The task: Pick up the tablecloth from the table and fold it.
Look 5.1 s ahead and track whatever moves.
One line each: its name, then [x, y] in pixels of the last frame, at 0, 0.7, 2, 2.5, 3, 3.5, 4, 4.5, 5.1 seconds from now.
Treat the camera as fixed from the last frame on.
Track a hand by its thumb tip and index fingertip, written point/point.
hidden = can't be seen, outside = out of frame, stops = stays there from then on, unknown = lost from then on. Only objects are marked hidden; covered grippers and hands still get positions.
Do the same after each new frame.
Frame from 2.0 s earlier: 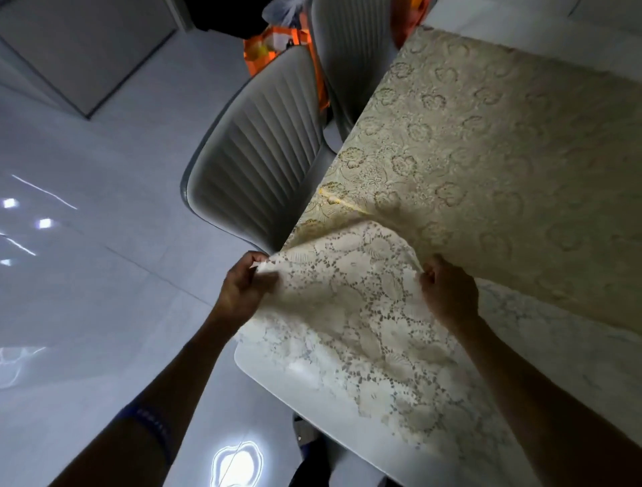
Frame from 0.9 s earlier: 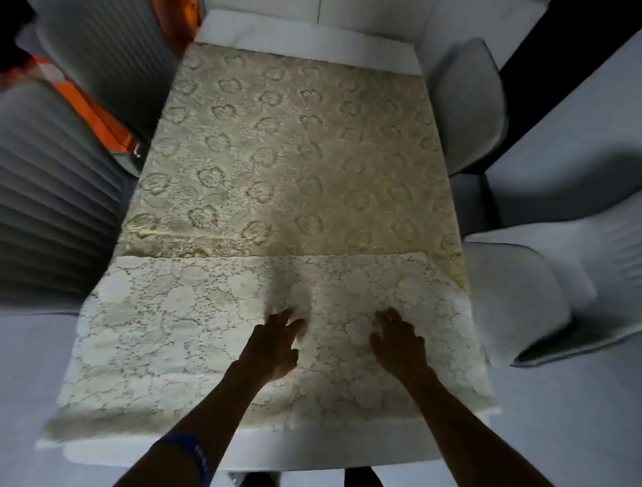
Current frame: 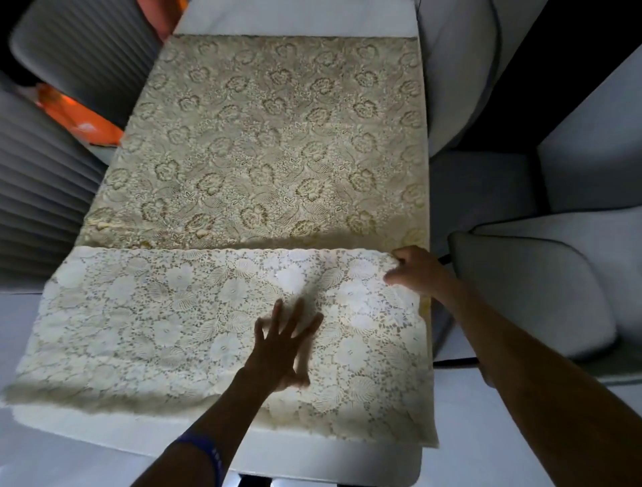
cream and gold lace tablecloth: [261, 236] [264, 236] [219, 218] [217, 225] [212, 235] [220, 251] [222, 253] [213, 250] [185, 339]
left hand: [309, 386]/[316, 312] [191, 336]/[184, 288] [91, 227]/[97, 225] [139, 334]/[140, 305] [92, 372]/[87, 333] [166, 418]/[170, 368] [146, 446]/[161, 391] [109, 406]/[135, 385] [53, 419]/[75, 409]
right hand: [386, 284]/[398, 276] [228, 302]/[232, 265] [219, 238]/[227, 239] [170, 324]/[181, 296] [193, 389]/[223, 361] [307, 467]/[338, 440] [291, 465]/[296, 455] [295, 446]/[286, 421] [286, 441]/[293, 433]

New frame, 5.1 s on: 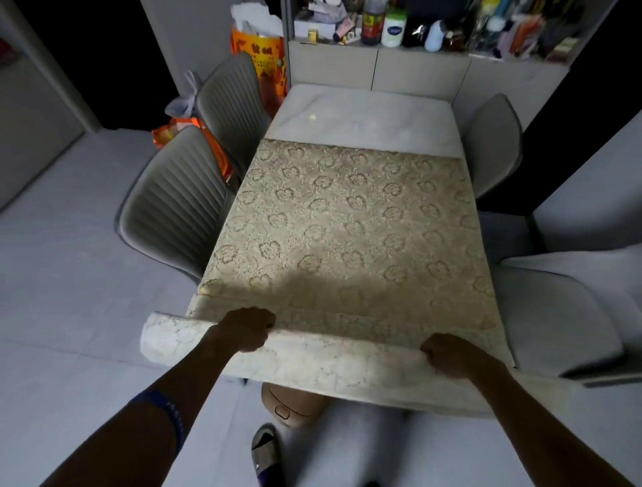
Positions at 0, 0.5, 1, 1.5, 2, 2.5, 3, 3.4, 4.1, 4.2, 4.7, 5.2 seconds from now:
cream and gold lace tablecloth: [356, 276] [341, 240] [361, 225] [345, 224] [346, 220] [346, 220] [337, 225] [345, 227] [358, 226] [361, 225] [350, 228] [345, 237]
left hand: [262, 324]/[269, 324] [264, 239]/[272, 233] [278, 232]/[282, 210] [246, 213]/[240, 209] [272, 218]/[278, 202] [270, 211]/[275, 202] [314, 223]/[320, 204] [351, 223]/[355, 205] [340, 246]/[334, 225] [326, 259]/[320, 240] [276, 303]/[283, 276] [268, 304]/[277, 286]
right hand: [427, 346]/[424, 350] [425, 262]/[414, 255] [390, 241]/[388, 223] [356, 221]/[357, 221] [350, 221]/[350, 219] [353, 217]/[355, 210] [374, 221]/[375, 214] [447, 228]/[446, 229] [401, 240]/[409, 227] [395, 252]/[402, 239] [385, 314]/[391, 298] [404, 328]/[404, 308]

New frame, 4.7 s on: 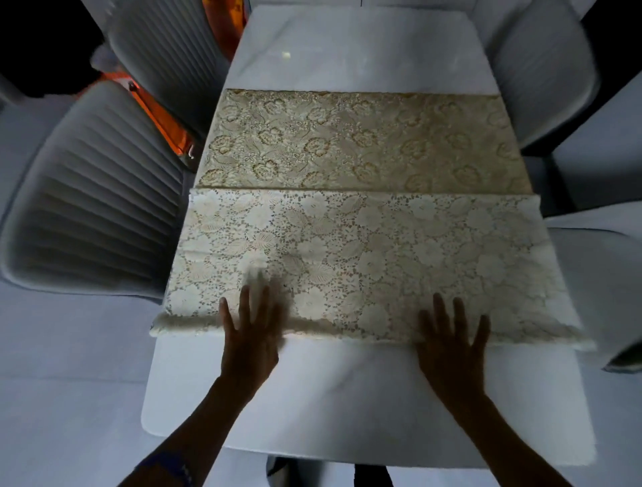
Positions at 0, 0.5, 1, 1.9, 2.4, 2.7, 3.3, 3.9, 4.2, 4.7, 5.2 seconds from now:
cream and gold lace tablecloth: [364, 221] [359, 237] [385, 316] [376, 217] [370, 209] [365, 211] [367, 210] [362, 213] [366, 209] [353, 206] [357, 203]
left hand: [273, 341]/[277, 301] [261, 345]/[270, 316] [248, 430]/[260, 394] [282, 165]/[287, 152] [253, 169]/[254, 159] [261, 168]/[262, 158] [284, 149]/[286, 142] [311, 154]/[312, 147] [308, 153]/[311, 136] [279, 212]/[269, 193] [251, 264]/[251, 247]
right hand: [426, 341]/[429, 315] [451, 354]/[449, 325] [522, 470]/[512, 443] [453, 176]/[452, 169] [452, 171]/[454, 156] [393, 174]/[394, 167] [395, 149]/[395, 150] [391, 152]/[391, 152] [392, 148]/[394, 142] [341, 188]/[344, 167] [347, 285]/[358, 265]

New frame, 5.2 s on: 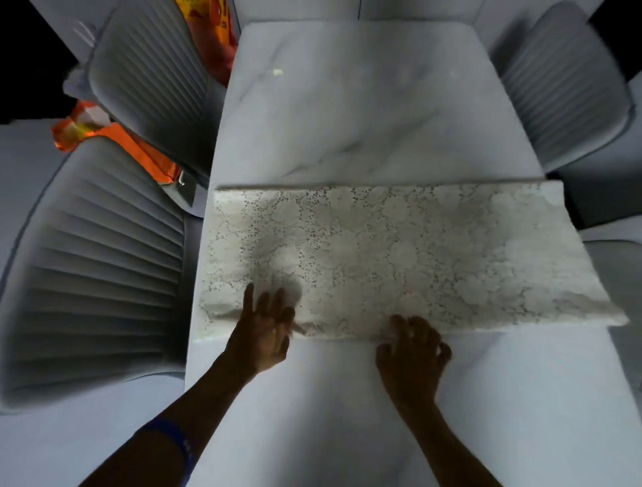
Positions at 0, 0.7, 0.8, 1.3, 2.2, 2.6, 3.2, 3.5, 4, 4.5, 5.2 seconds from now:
cream and gold lace tablecloth: [391, 259] [377, 301] [391, 313] [406, 319] [388, 352] [401, 403] [433, 359] [433, 347] [435, 348] [428, 341] [429, 346]
left hand: [279, 338]/[275, 316] [366, 429]/[351, 405] [402, 449]/[384, 419] [268, 399]/[269, 360] [227, 407]/[230, 401] outside/[232, 468] [338, 355]/[323, 342] [320, 377]/[319, 370] [311, 365]/[292, 385] [352, 374]/[363, 333] [289, 428]/[315, 390]
right hand: [388, 354]/[396, 327] [446, 348]/[472, 314] [469, 358]/[489, 319] outside/[381, 463] outside outside [499, 463]/[485, 464] [495, 436]/[496, 434] [500, 477]/outside [439, 433]/[474, 413] outside/[434, 476]

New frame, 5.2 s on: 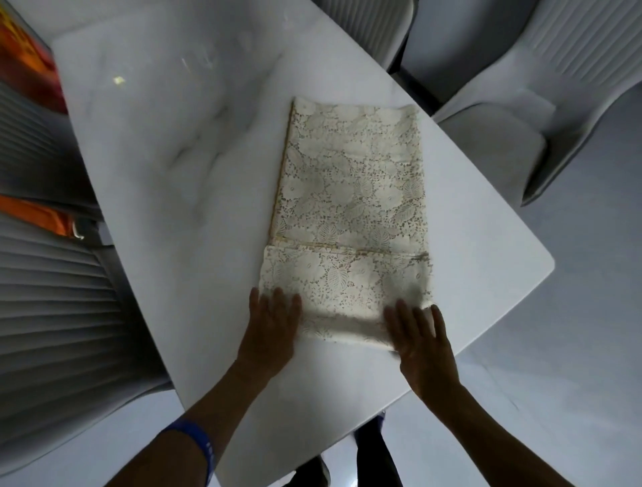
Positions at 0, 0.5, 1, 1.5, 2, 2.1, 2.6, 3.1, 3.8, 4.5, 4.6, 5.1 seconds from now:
cream and gold lace tablecloth: [349, 226] [340, 264] [341, 228] [344, 225] [338, 224] [338, 223] [339, 227] [337, 226] [337, 214] stops
left hand: [278, 349]/[284, 311] [277, 338]/[273, 342] [274, 224]/[267, 216] [271, 250]/[265, 237] [269, 293]/[260, 271] [272, 286]/[263, 266] [299, 326]/[299, 286] [287, 304]/[287, 277] [252, 199]/[245, 154] [281, 221]/[279, 177] [288, 220]/[285, 181] [276, 224]/[250, 200]
right hand: [411, 343]/[397, 313] [435, 348]/[428, 355] [420, 230]/[431, 232] [405, 211]/[405, 207] [405, 209]/[404, 201] [405, 222]/[403, 201] [391, 317]/[382, 276] [420, 301]/[410, 285] [422, 180]/[422, 135] [365, 188]/[365, 159] [360, 198]/[360, 173] [391, 172]/[381, 153]

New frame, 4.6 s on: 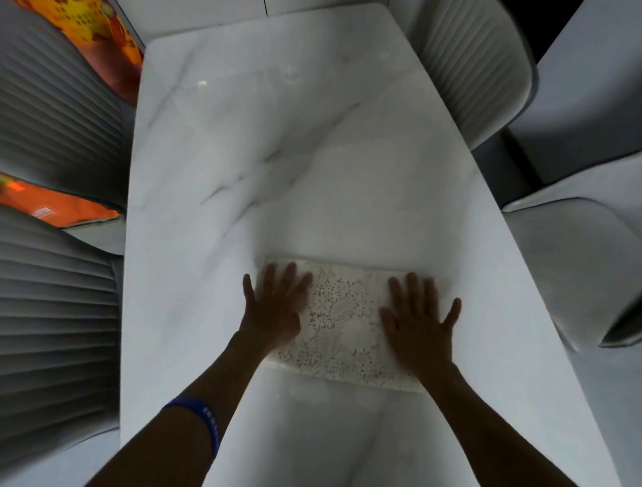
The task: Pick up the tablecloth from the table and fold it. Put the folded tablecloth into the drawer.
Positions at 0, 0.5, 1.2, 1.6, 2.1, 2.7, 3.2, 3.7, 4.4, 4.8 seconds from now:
cream and gold lace tablecloth: [349, 324] [352, 325] [354, 336] [357, 345] [359, 349] [278, 419] outside hidden hidden hidden
left hand: [295, 309]/[304, 269] [279, 314]/[260, 279] [276, 337]/[276, 303] [281, 344]/[280, 309] [280, 340]/[274, 340] [178, 456]/[187, 433] outside unknown
right hand: [384, 312]/[395, 280] [432, 296]/[427, 268] [449, 354]/[454, 351] [417, 374]/[438, 344] [431, 369]/[452, 366] [370, 378]/[369, 361] outside outside unknown

